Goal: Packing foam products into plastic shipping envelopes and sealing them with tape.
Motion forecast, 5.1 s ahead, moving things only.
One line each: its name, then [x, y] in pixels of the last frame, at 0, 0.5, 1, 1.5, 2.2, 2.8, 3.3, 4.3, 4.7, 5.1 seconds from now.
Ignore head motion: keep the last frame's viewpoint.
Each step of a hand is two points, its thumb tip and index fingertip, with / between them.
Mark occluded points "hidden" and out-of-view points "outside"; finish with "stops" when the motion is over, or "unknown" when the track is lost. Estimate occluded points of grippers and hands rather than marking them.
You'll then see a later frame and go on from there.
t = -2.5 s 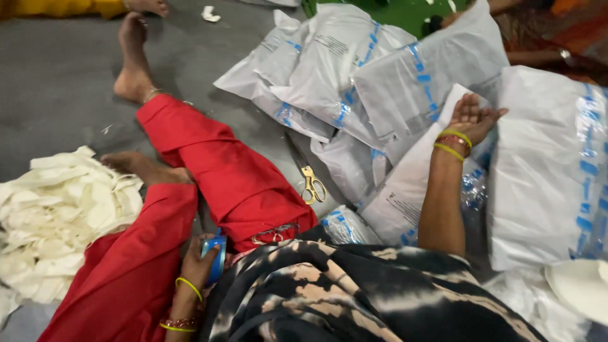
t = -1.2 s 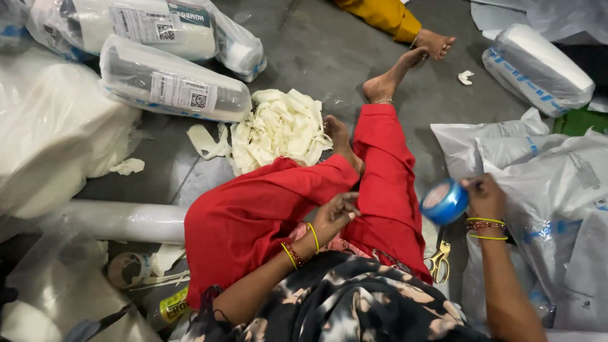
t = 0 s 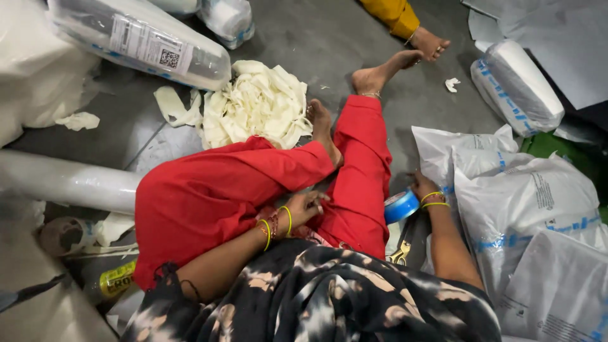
left hand: [319, 209]/[328, 200] [330, 217]/[338, 208] [336, 230]/[345, 222] [341, 238]/[351, 228] [339, 241]/[351, 235] [340, 241]/[354, 231] [333, 203]/[338, 187] unknown
right hand: [413, 181]/[413, 171] [362, 191]/[363, 176] [356, 190]/[360, 176] [359, 190]/[365, 177] [361, 189]/[367, 176] [350, 203]/[359, 182] [319, 235]/[327, 229] [476, 224]/[493, 228] [417, 202]/[426, 190] [340, 190]/[343, 172]

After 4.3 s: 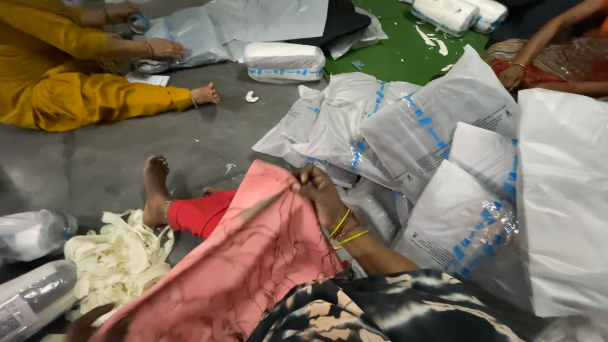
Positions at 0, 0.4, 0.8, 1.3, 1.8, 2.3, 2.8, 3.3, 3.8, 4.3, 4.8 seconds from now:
right hand: [294, 189]/[303, 181] [260, 211]/[255, 200] [221, 256]/[213, 241] [247, 209]/[255, 201] [261, 183]/[269, 178] [214, 223]/[208, 203] [189, 270]/[178, 261] [192, 284]/[194, 282] [198, 268]/[192, 270] [195, 272]/[192, 272] [195, 258]/[190, 259]

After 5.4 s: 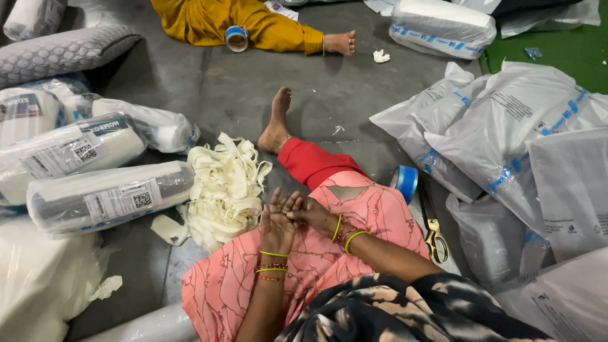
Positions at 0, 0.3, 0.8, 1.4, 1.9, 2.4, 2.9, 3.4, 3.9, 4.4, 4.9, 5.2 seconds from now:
left hand: [266, 206]/[283, 188] [296, 213]/[297, 189] [324, 226]/[316, 198] [289, 210]/[293, 197] [290, 221]/[293, 191] [276, 208]/[292, 201] [275, 205]/[288, 218] [278, 205]/[291, 219] [264, 211]/[268, 204] [273, 205]/[295, 190] [277, 205]/[297, 192] [272, 204]/[294, 194]
right hand: [289, 213]/[289, 211] [292, 209]/[287, 205] [301, 207]/[299, 206] [291, 215]/[292, 213] [295, 206]/[295, 210] [285, 219]/[284, 215] [286, 226]/[280, 211] [286, 225]/[282, 208] [286, 211]/[284, 194] [295, 206]/[294, 207] [293, 213]/[293, 212] [287, 215]/[289, 216]

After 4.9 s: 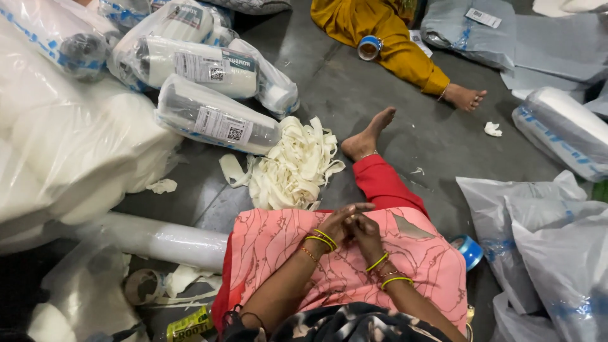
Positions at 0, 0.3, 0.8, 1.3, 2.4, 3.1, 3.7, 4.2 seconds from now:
left hand: [352, 207]/[372, 206] [346, 204]/[369, 206] [347, 206]/[369, 201] [369, 243]/[382, 220] [371, 238]/[383, 218] [351, 205]/[361, 198] [372, 234]/[376, 213] [330, 192]/[344, 184]
right hand: [350, 221]/[349, 221] [345, 221]/[346, 222] [356, 213]/[353, 205] [357, 217]/[355, 213] [358, 210]/[354, 212] [345, 213]/[345, 211] [351, 217]/[346, 214] [349, 211]/[346, 204]

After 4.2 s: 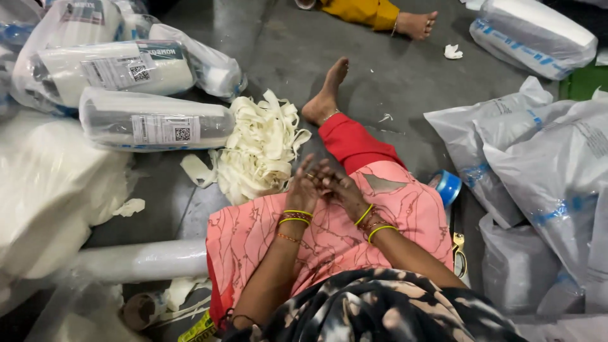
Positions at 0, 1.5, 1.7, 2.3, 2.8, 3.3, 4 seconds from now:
left hand: [299, 168]/[313, 155] [301, 172]/[316, 157] [315, 176]/[326, 167] [339, 185]/[349, 164] [350, 205]/[355, 176] [307, 174]/[332, 162] [333, 183]/[345, 173]
right hand: [326, 180]/[322, 174] [327, 181]/[324, 176] [331, 184]/[329, 177] [339, 179]/[333, 172] [335, 190]/[329, 184] [324, 187]/[322, 178] [332, 184]/[329, 175]

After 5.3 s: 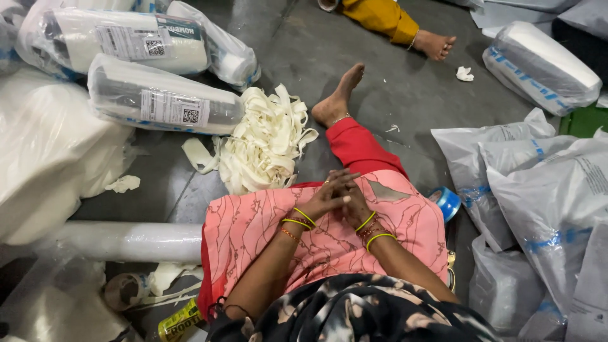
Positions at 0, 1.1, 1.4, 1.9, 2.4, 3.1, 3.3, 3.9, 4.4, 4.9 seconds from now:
left hand: [349, 201]/[357, 182] [340, 187]/[352, 173] [315, 172]/[329, 163] [346, 197]/[352, 173] [359, 210]/[363, 186] [336, 182]/[337, 165] [333, 182]/[335, 168] [332, 182]/[336, 171] [335, 181]/[339, 169] [336, 182]/[341, 170]
right hand: [333, 184]/[331, 177] [334, 175]/[331, 181] [319, 186]/[319, 181] [330, 180]/[325, 181] [333, 176]/[330, 187] [324, 189]/[321, 185] [320, 197]/[319, 183] [320, 197]/[319, 184] [321, 193]/[320, 182] [322, 190]/[321, 181]

